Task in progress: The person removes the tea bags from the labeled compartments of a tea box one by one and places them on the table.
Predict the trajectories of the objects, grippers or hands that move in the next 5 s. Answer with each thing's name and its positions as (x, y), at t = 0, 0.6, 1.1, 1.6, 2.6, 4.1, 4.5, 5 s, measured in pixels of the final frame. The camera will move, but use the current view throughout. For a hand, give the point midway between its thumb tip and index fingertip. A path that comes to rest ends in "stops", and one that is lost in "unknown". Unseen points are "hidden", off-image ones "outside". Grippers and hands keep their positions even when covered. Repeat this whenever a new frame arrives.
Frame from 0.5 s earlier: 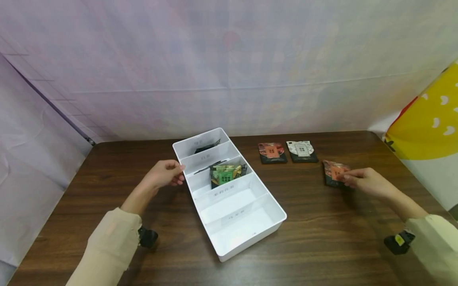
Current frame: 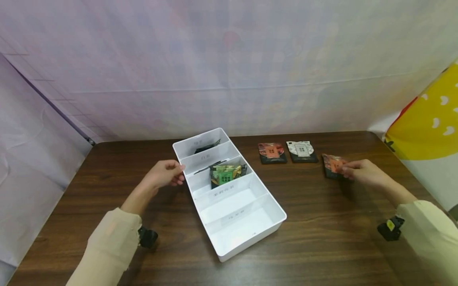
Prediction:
orange and black tea bag: (334, 166) (331, 159) (329, 156) (327, 153) (326, 150) (328, 154) stops
right hand: (345, 167) (340, 160) (339, 157) (338, 154) (335, 150) (334, 143) (322, 143) (307, 142)

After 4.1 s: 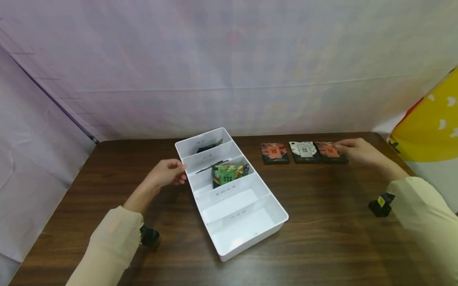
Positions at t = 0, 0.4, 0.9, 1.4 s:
right hand: (338, 144) (325, 144) (310, 142) unknown

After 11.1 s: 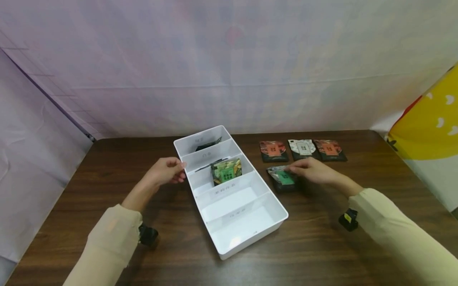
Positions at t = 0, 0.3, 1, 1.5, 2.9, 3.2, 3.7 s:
right hand: (293, 168) (292, 166) (294, 160) (294, 154) (272, 153) (267, 154) (257, 158)

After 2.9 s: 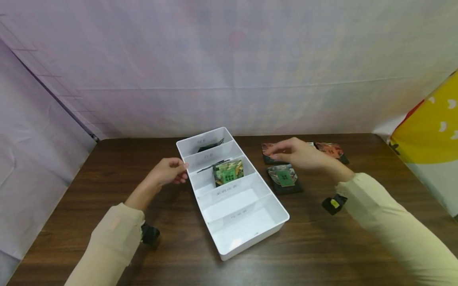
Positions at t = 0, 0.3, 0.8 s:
right hand: (274, 155) (269, 156) (259, 159)

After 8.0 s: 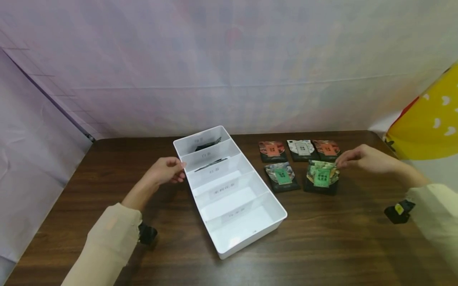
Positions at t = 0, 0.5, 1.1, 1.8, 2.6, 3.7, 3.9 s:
right hand: (342, 164) (337, 164) (330, 177) (325, 173) (325, 168) (298, 153) (292, 149)

